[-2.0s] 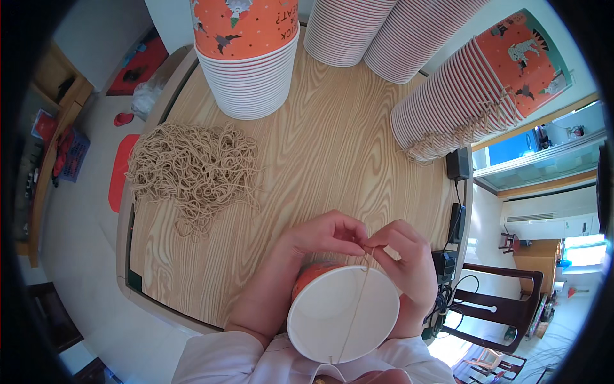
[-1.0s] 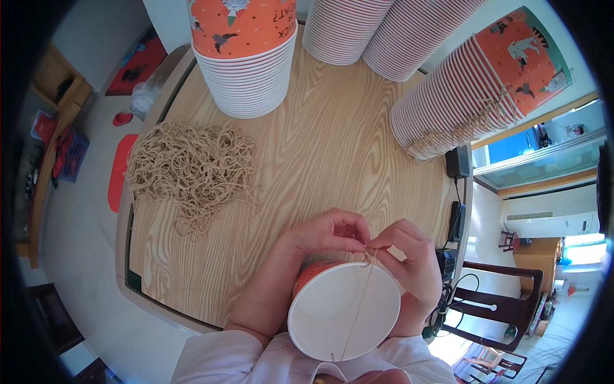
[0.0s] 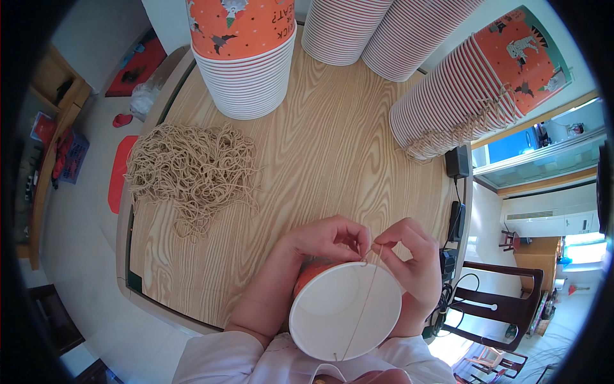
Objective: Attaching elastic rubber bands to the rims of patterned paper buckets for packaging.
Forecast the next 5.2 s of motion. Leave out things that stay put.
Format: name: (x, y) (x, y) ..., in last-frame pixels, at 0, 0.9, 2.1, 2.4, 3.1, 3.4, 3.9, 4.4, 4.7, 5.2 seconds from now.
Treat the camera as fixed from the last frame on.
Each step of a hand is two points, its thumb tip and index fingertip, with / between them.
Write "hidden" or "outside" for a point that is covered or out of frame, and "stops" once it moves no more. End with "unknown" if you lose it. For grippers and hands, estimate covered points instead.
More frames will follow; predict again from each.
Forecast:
tan twine string: (368, 291) (368, 288) (354, 290) (353, 290) (356, 296) stops
left hand: (358, 261)/(361, 256) (356, 262)/(358, 256) (360, 249)/(363, 247) (362, 253)/(364, 251) (358, 253)/(362, 249) (358, 249)/(361, 244) (361, 252)/(362, 249) stops
right hand: (379, 249)/(382, 242) (380, 240)/(383, 233) (376, 248)/(375, 239) (381, 246)/(380, 236) (371, 268)/(371, 254) (370, 259)/(372, 247) (371, 252)/(374, 244) (375, 252)/(379, 246) stops

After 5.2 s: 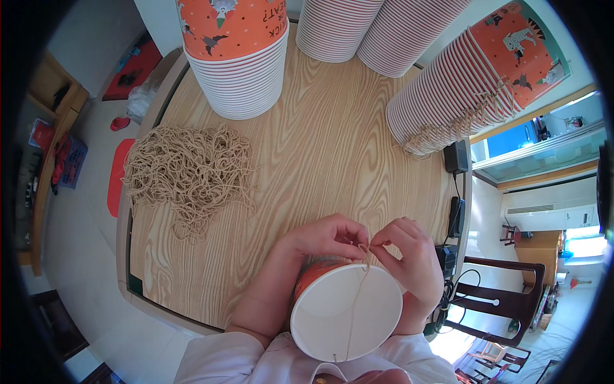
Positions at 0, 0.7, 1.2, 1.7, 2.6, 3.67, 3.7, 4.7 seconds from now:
tan twine string: (357, 295) (358, 295) (361, 296) (361, 297) (369, 292) (362, 296) (362, 296) (371, 292)
left hand: (361, 255)/(363, 252) (361, 256)/(361, 251) (361, 258)/(365, 253) (361, 255)/(369, 253) (357, 266)/(359, 263) (357, 264)/(360, 261) (358, 263)/(360, 261) (352, 272)/(353, 268)
right hand: (376, 249)/(380, 244) (373, 250)/(379, 245) (373, 259)/(370, 252) (373, 258)/(371, 250) (380, 252)/(379, 243) stops

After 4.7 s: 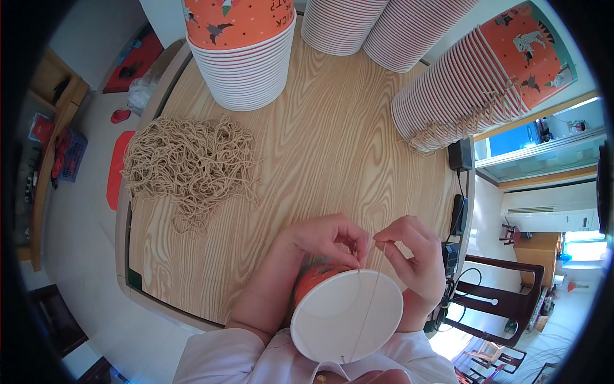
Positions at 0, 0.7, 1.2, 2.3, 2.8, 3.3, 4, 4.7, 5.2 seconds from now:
orange patterned paper bucket: (346, 313) (347, 313) (347, 313) (341, 329) (295, 296) (293, 275) (321, 334) (321, 340) (324, 339)
tan twine string: (374, 289) (375, 289) (376, 288) (353, 330) (347, 309) (343, 260) (353, 293) (350, 294) (344, 296)
left hand: (355, 268)/(357, 264) (350, 267)/(354, 265) (346, 268)/(350, 264) (302, 294)/(299, 283) (243, 283)/(238, 276) (236, 268)/(234, 260) (307, 326)/(302, 297) (335, 309)/(328, 301) (336, 306)/(327, 300)
right hand: (382, 248)/(382, 239) (381, 247)/(382, 240) (381, 247)/(382, 239) (382, 310)/(373, 310) (365, 301)/(361, 300) (373, 291)/(378, 277) (338, 287)/(334, 271) (349, 286)/(347, 283) (345, 290)/(342, 291)

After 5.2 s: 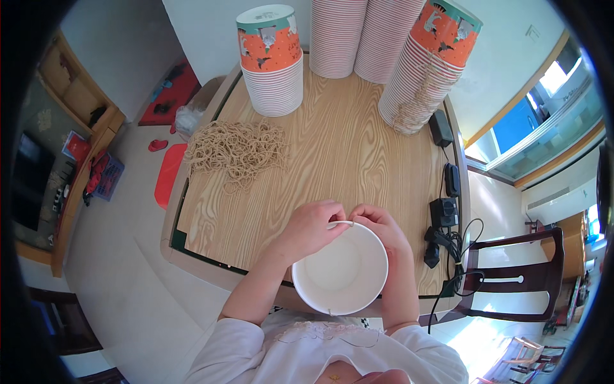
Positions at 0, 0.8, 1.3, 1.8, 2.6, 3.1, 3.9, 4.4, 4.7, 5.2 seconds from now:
orange patterned paper bucket: (340, 268) (343, 261) (342, 262) (342, 262) (331, 197) (330, 191) (333, 179) (367, 158) (369, 161) (377, 161)
tan twine string: (352, 222) (354, 250) (353, 251) (354, 252) (351, 207) (360, 202) hidden hidden hidden hidden
left hand: (346, 227)/(338, 222) (339, 258)/(341, 251) (338, 265)/(347, 259) (340, 264)/(357, 259) (328, 233)/(342, 229) (342, 231)/(354, 222) (310, 199)/(309, 168) (316, 204)/(314, 195) (307, 201)/(308, 199) (317, 200)/(319, 194)
right hand: (353, 220)/(351, 222) (361, 249)/(362, 242) (359, 250)/(362, 244) (359, 250)/(363, 246) (371, 190)/(365, 179) (380, 194)/(381, 178) (384, 214)/(388, 209) (404, 176)/(394, 164) (407, 183)/(398, 171) (415, 185)/(405, 169)

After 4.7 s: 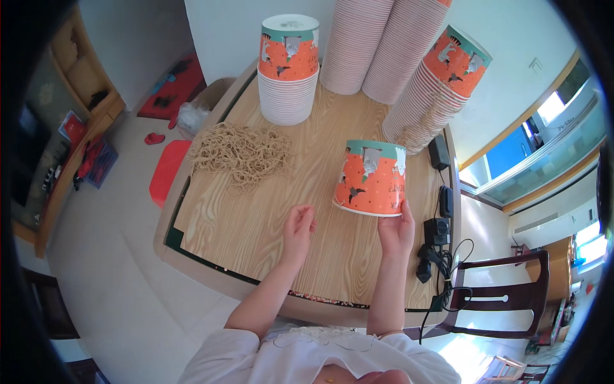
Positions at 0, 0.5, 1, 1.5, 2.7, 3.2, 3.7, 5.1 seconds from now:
orange patterned paper bucket: (371, 179) (379, 179) (410, 173) (498, 116) (494, 43) (488, 39) (473, 44) (463, 53)
left hand: (309, 211)/(311, 210) (319, 212)/(321, 205) (317, 206)/(320, 202) (327, 200)/(329, 199) (351, 207)/(351, 205) stops
right hand: (406, 202)/(399, 190) (413, 204)/(405, 188) (431, 199)/(424, 183) (518, 155)/(512, 137) (507, 77)/(504, 79) (500, 72)/(499, 79) (495, 71)/(495, 78) (500, 66)/(496, 41)

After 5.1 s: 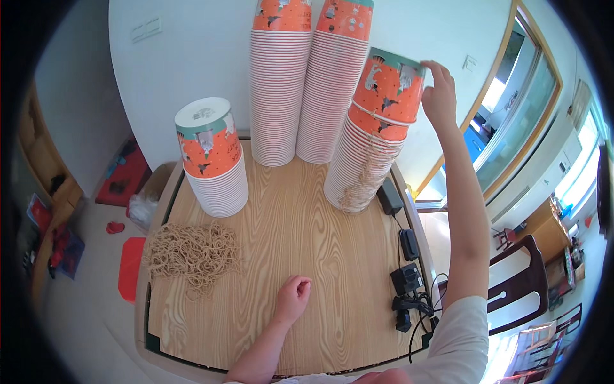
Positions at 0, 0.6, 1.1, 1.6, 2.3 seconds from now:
right hand: (433, 89)/(423, 62) (409, 145)/(410, 139) (407, 143)/(408, 141) (406, 143)/(407, 140) (416, 138)/(417, 129)

